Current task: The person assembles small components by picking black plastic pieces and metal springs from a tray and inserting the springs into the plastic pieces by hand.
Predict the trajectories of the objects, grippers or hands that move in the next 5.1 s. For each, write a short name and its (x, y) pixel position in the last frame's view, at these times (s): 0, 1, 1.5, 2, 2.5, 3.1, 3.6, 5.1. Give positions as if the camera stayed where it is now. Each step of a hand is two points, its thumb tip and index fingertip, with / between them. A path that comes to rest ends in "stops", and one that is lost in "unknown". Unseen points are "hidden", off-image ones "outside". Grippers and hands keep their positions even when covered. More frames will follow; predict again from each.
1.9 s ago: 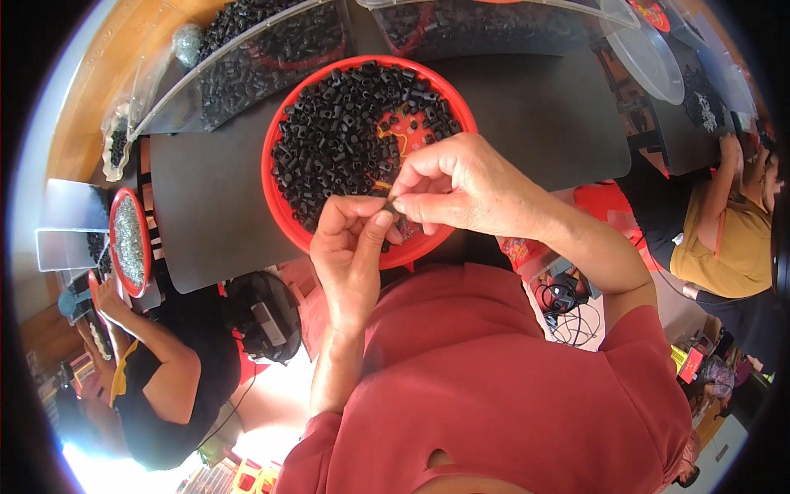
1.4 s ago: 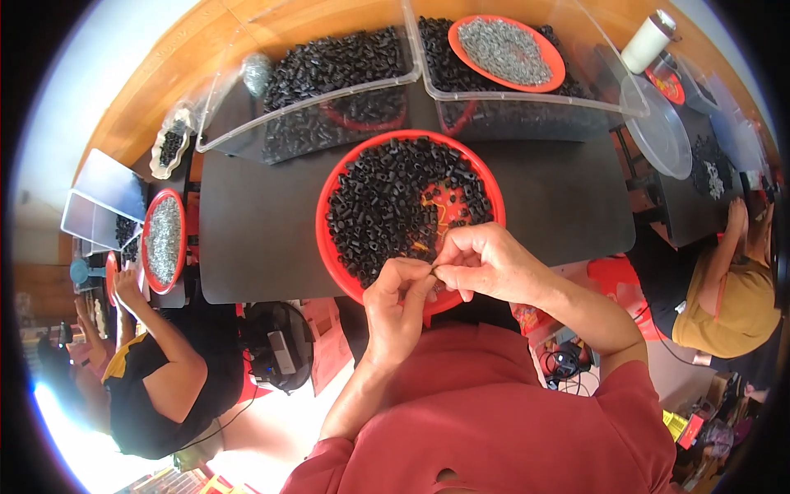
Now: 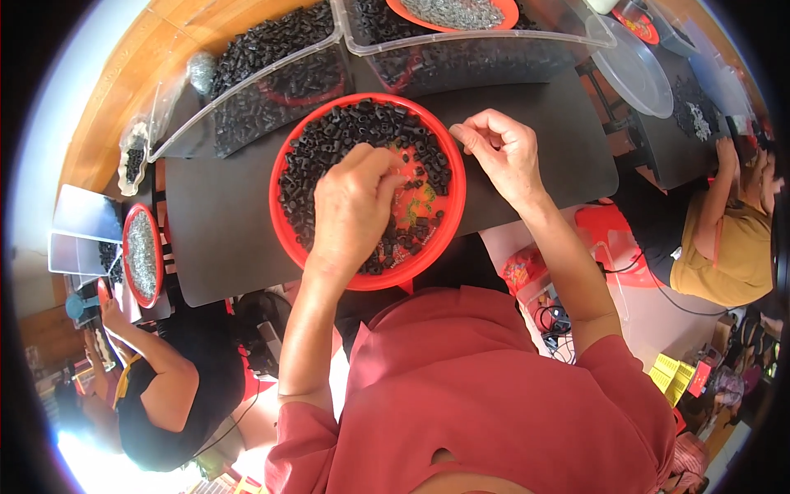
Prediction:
small black plastic piece: hidden hidden hidden hidden hidden hidden (383, 182) (371, 214)
small metal spring: hidden hidden hidden hidden (396, 256) (400, 236) hidden (380, 210)
left hand: (392, 176)/(393, 164) (411, 223)/(413, 215) (413, 226)/(415, 220) (395, 239)/(392, 229) (390, 260)/(384, 250) (378, 228)/(380, 208) (377, 190)/(378, 179) (356, 214)/(362, 203)
right hand: (452, 129)/(459, 133) (451, 134)/(459, 133) (450, 136)/(460, 136) (408, 237)/(407, 237) (405, 255)/(407, 261) (413, 242)/(420, 235) (436, 199)/(441, 196) (394, 215)/(392, 206)

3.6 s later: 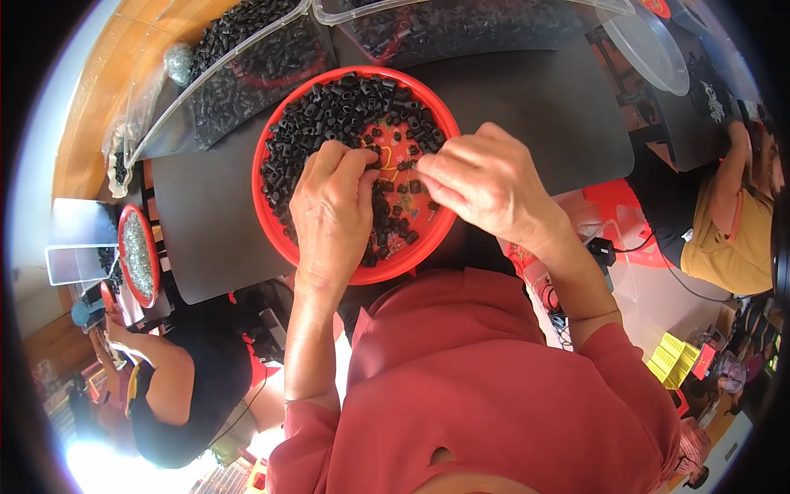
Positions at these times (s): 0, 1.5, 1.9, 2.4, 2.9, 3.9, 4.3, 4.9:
small black plastic piece: (374, 163) (360, 201) (360, 205) (371, 210) (366, 213) (356, 219) (362, 218) (371, 217)
left hand: (367, 172)/(368, 159) (343, 203)/(348, 190) (347, 207)/(344, 179) (367, 215)/(354, 188) (372, 221)/(361, 196) (339, 212)/(350, 203) (347, 221)/(351, 199) (364, 223)/(368, 213)
right hand: (433, 179)/(438, 176) (384, 203)/(381, 193) (382, 200)/(384, 192) (387, 216)/(387, 205) (390, 229)/(375, 214) (375, 175)/(388, 161) (366, 237)/(369, 224) (383, 224)/(376, 206)

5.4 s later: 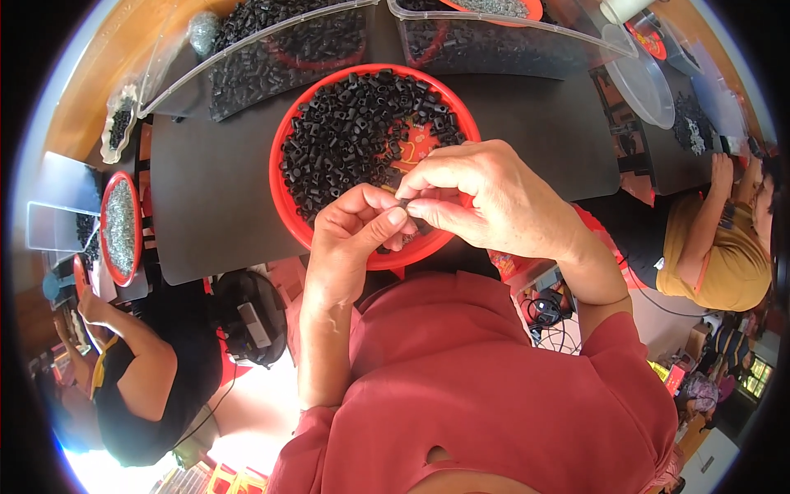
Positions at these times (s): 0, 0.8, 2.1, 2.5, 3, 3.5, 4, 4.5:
small black plastic piece: (405, 205) (402, 208) (170, 26) hidden hidden hidden hidden hidden
left hand: (394, 209)/(395, 203) (395, 215)/(393, 203) (181, 63)/(174, 44) (420, 182)/(425, 171) (428, 199)/(427, 194) (420, 183)/(421, 177) (422, 182)/(420, 168) (395, 182)/(394, 166)
right hand: (416, 207)/(410, 194) (415, 209)/(409, 209) (474, 112)/(476, 112) (472, 116)/(473, 117) (469, 121)/(470, 120) (442, 199)/(450, 200) (443, 195)/(452, 197) (434, 192)/(445, 185)

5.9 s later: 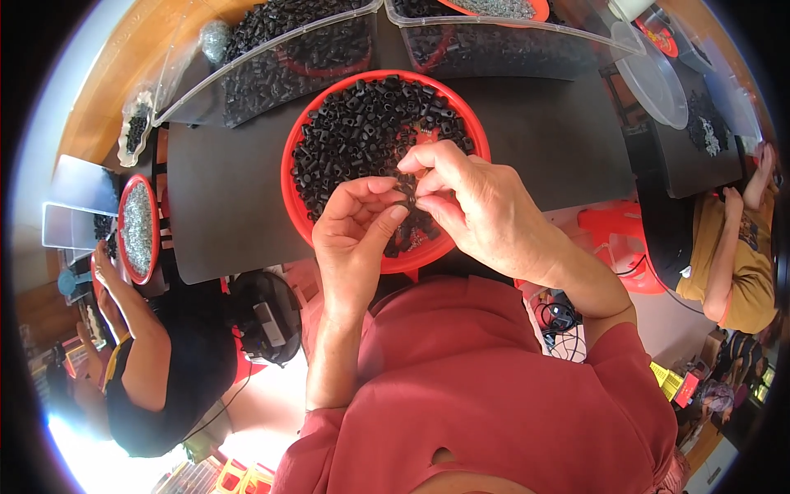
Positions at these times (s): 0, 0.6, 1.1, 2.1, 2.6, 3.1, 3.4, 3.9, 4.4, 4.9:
small black plastic piece: (406, 203) (412, 216) (423, 228) (395, 216) (394, 212) (393, 212) (390, 207) (394, 205) (399, 213) (401, 217)
left hand: (399, 212)/(390, 183) (404, 223)/(400, 199) (416, 236)/(413, 213) (391, 217)/(394, 204) (388, 216)/(392, 201) (386, 213)/(390, 200) (384, 209)/(382, 198) (387, 210)/(384, 201) (390, 219)/(386, 209) (392, 223)/(390, 216)
right hand: (427, 202)/(413, 166) (432, 214)/(428, 184) (437, 228)/(432, 194) (413, 146)/(432, 143) (412, 143)/(426, 142) (404, 140)/(418, 141) (416, 189)/(414, 182) (409, 201)/(405, 193) (414, 210)/(407, 204) (416, 219)/(416, 217)

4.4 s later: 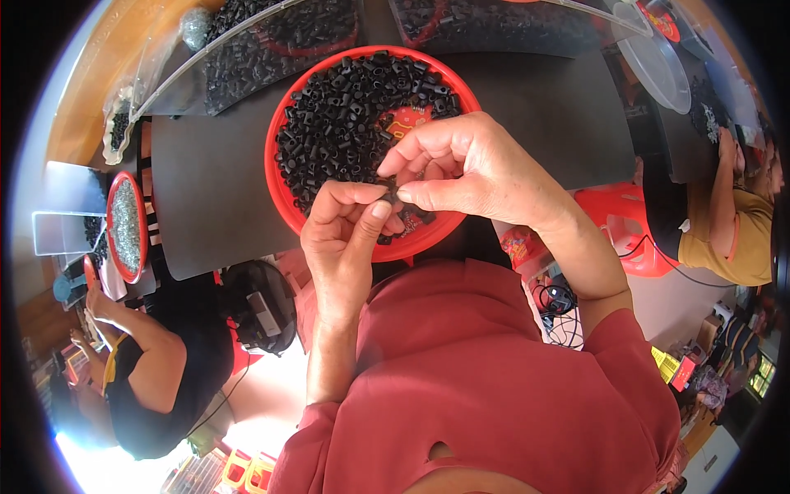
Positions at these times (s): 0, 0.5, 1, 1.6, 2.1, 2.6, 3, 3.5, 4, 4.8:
small black plastic piece: (390, 196) (392, 201) (414, 209) hidden hidden hidden hidden hidden hidden hidden
small black plastic piece: hidden hidden hidden hidden hidden hidden (339, 139) (370, 170) (390, 199) (430, 252)
left hand: (381, 203)/(377, 193) (383, 207)/(380, 200) (403, 215)/(398, 210) (239, 131)/(232, 124) (262, 99)/(260, 89) (340, 147)/(335, 140) (333, 149)/(332, 138) (356, 173)/(358, 152) (385, 207)/(381, 182) (423, 257)/(423, 237)
right hand: (406, 193)/(398, 187) (408, 203)/(409, 201) (422, 208)/(422, 206) (433, 163)/(435, 163) (428, 113)/(430, 113) (424, 123)/(430, 120) (425, 131)/(426, 126) (392, 175)/(380, 144) (415, 205)/(414, 165) (438, 252)/(436, 212)

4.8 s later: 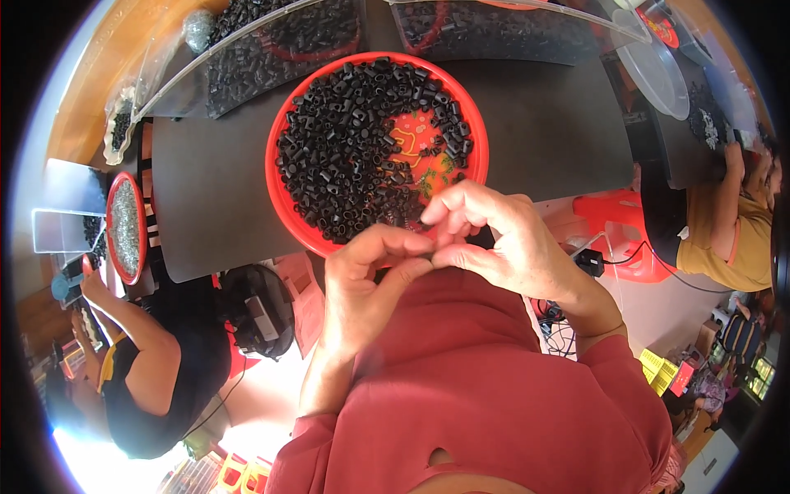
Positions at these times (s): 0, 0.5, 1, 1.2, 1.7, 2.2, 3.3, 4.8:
small black plastic piece: (428, 258) (438, 315) (401, 294) (382, 284) (376, 236) (386, 234) (398, 234) (420, 244)
left hand: (422, 264)/(422, 243) (433, 314)/(430, 294) (395, 293)/(394, 281) (375, 286)/(376, 270) (370, 238)/(367, 230) (380, 240)/(374, 232) (391, 237)/(385, 234) (414, 245)/(404, 239)
right hand: (437, 258)/(435, 219) (448, 332)/(441, 296) (448, 170)/(448, 159) (436, 149)/(436, 142) (413, 206)/(407, 199) (401, 234)/(385, 208) (413, 235)/(410, 233) (423, 245)/(430, 240)

